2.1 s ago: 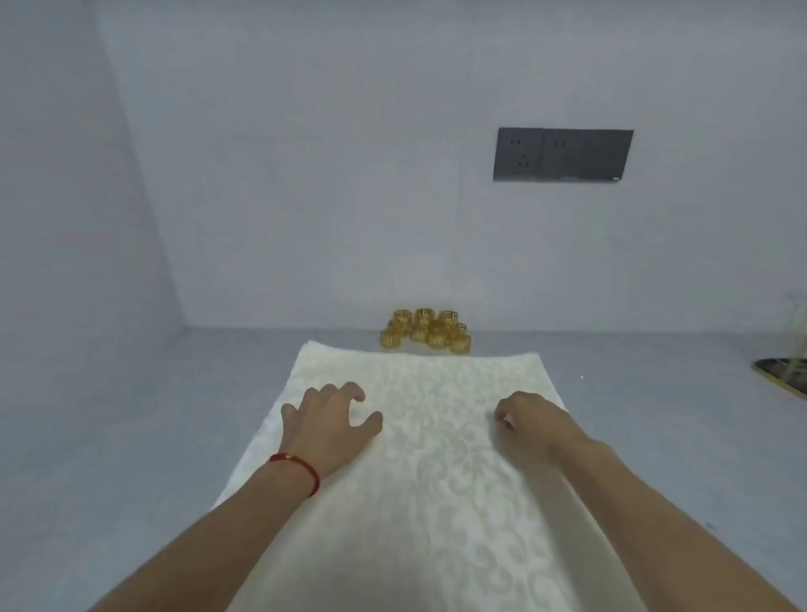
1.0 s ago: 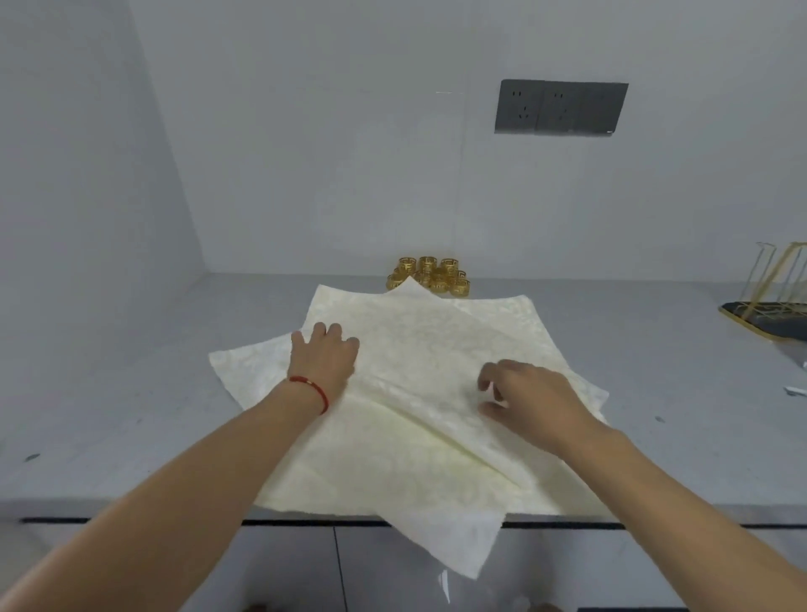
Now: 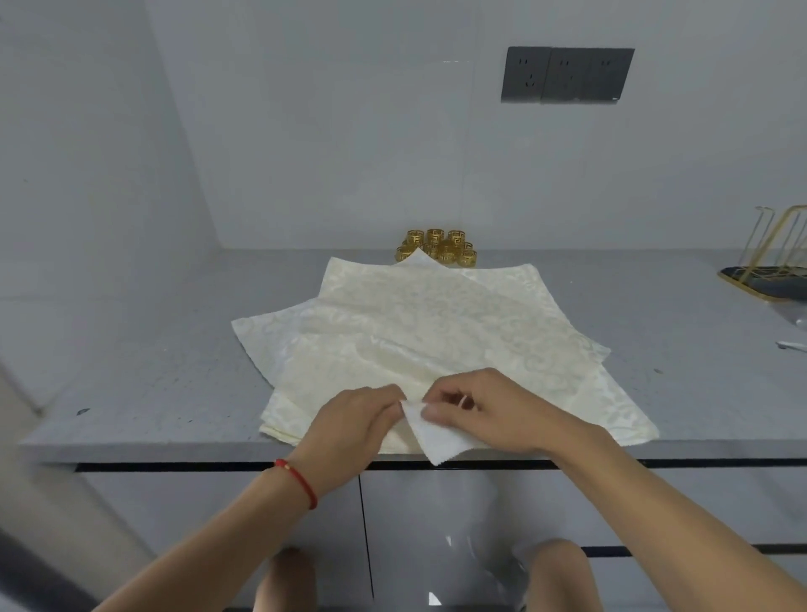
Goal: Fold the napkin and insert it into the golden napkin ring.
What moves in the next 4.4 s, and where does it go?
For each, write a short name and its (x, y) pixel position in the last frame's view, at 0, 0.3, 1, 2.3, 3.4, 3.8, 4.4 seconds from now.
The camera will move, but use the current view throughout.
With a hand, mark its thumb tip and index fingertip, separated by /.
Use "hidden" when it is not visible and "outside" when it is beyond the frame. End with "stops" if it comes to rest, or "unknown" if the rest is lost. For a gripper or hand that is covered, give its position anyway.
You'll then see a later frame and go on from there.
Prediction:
cream patterned napkin: (435, 353) (429, 353) (399, 367) (387, 369) (391, 368) stops
left hand: (398, 400)/(398, 418) (380, 389)/(362, 421) (363, 290)/(357, 296) (366, 283)/(371, 283) (365, 282)/(378, 289) (369, 285)/(378, 289) (374, 293)/(378, 296)
right hand: (425, 420)/(421, 413) (453, 407)/(474, 420) (422, 295)/(422, 299) (393, 281)/(389, 281) (395, 286)/(392, 290) stops

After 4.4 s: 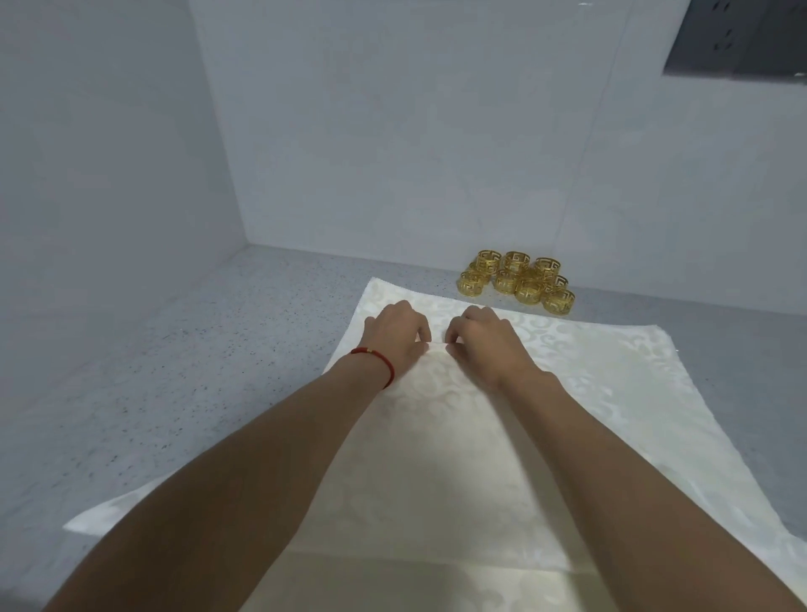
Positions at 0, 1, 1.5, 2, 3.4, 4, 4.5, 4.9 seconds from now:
cream patterned napkin: (435, 461) (440, 458) (444, 467) (444, 464) (449, 479) (448, 484) (445, 489) (446, 502)
left hand: (421, 342)/(426, 349) (397, 354)/(413, 366) (385, 368)/(410, 378) (398, 367)/(405, 373) (383, 407)/(406, 408) (378, 420)/(396, 423) (397, 432)/(399, 431) (385, 445)/(402, 455)
right hand: (454, 342)/(450, 341) (477, 360)/(465, 360) (485, 389)/(472, 383) (485, 377)/(474, 375) (498, 431)/(489, 421) (504, 439)/(493, 432) (494, 440)/(488, 435) (504, 464)/(506, 472)

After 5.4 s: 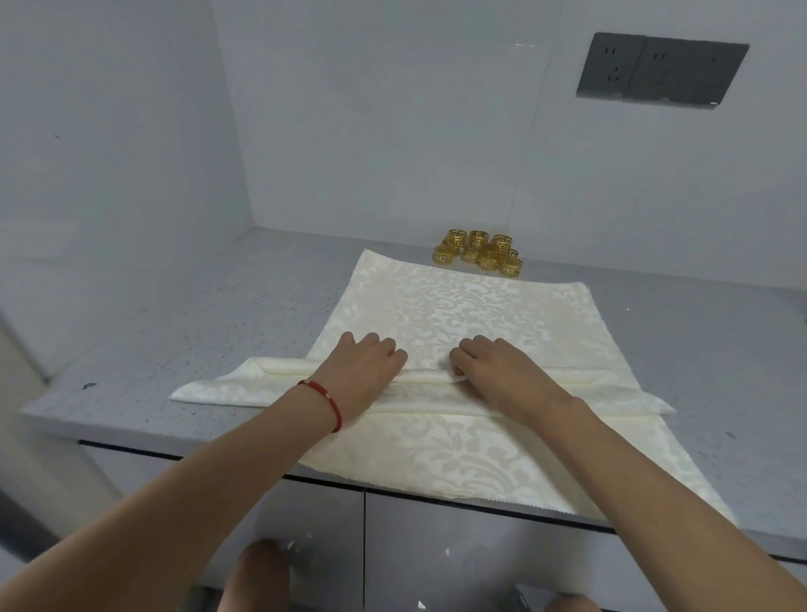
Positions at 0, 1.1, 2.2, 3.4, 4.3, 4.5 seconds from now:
cream patterned napkin: (429, 389) (427, 405) (410, 411) (451, 409) (439, 393) (433, 395)
left hand: (365, 373)/(384, 373) (376, 395)/(397, 392) (393, 402)/(374, 401) (417, 393)/(404, 399) (403, 379)/(397, 383) (408, 385)/(396, 388)
right hand: (479, 378)/(468, 374) (475, 404)/(468, 396) (405, 398)/(413, 361) (482, 408)/(503, 410) (469, 394)/(470, 398) (452, 393)/(475, 395)

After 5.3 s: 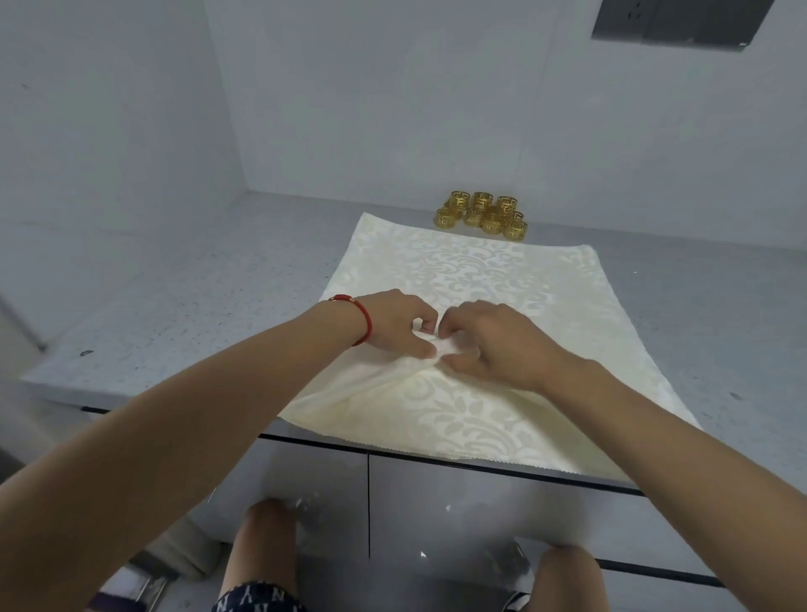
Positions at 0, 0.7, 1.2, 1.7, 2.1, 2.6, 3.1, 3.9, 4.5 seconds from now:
cream patterned napkin: (439, 347) (442, 339) (447, 337) (453, 278) (443, 254) (441, 242) (447, 244) (450, 258) (452, 246)
golden napkin ring: (514, 230) (514, 230) (514, 230) (514, 230) (512, 229) (541, 223) (516, 240) (473, 254) (472, 247)
left hand: (437, 349)/(425, 337) (436, 336)/(436, 323) (438, 346)/(438, 331) (418, 283)/(420, 272) (413, 260)/(413, 257) (408, 262)/(403, 260) (407, 266)/(405, 258) (429, 272)/(432, 266) (428, 265)/(429, 260)
right hand: (447, 357)/(442, 334) (456, 347)/(444, 330) (455, 344)/(446, 333) (505, 256)/(498, 268) (515, 235)/(512, 227) (539, 221)/(545, 226) (517, 248)/(520, 230) (472, 269)/(479, 247) (487, 250)/(493, 236)

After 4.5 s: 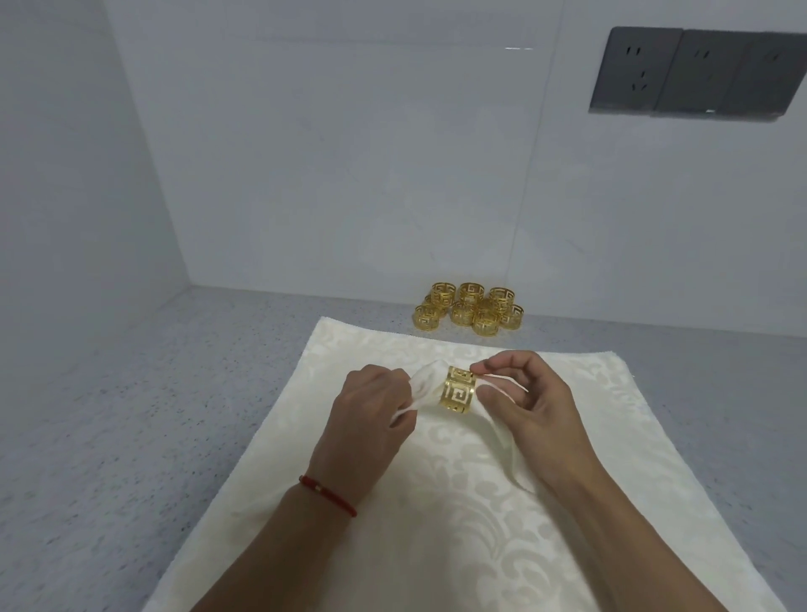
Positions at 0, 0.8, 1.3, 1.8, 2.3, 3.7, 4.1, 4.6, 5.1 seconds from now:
cream patterned napkin: (429, 385) (451, 399) (454, 416) (449, 421) (439, 423) (345, 536) (245, 403) (223, 313) (234, 288)
golden napkin ring: (458, 390) (479, 402) (462, 413) (429, 417) (439, 423) (339, 538) (239, 401) (225, 309) (237, 285)
left hand: (397, 410)/(396, 409) (411, 413)/(421, 428) (474, 449)/(467, 374) (457, 444)/(449, 395) (433, 418)/(426, 388) (314, 511)/(289, 522) (179, 413)/(182, 395) (210, 381)/(204, 379) (215, 379)/(207, 370)
right hand: (480, 392)/(487, 372) (468, 407)/(469, 411) (456, 423)/(462, 419) (470, 408)/(474, 425) (471, 404)/(481, 415) (384, 524)/(450, 541) (282, 401)/(303, 412) (247, 308)/(264, 311) (266, 280)/(277, 285)

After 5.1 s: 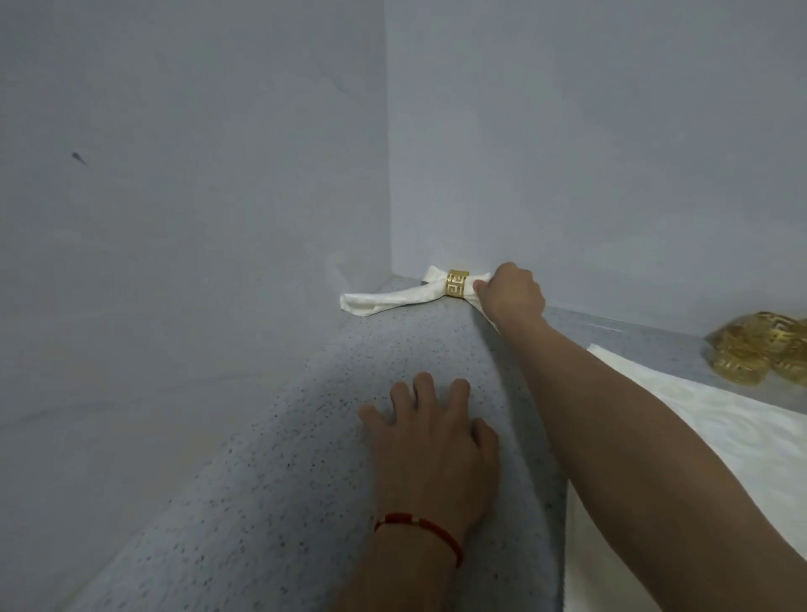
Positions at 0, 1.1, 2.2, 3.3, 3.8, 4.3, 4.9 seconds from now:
cream patterned napkin: (719, 492) hidden hidden hidden outside outside outside
left hand: (472, 417)/(451, 397) outside unknown
right hand: (485, 279)/(496, 286) outside unknown

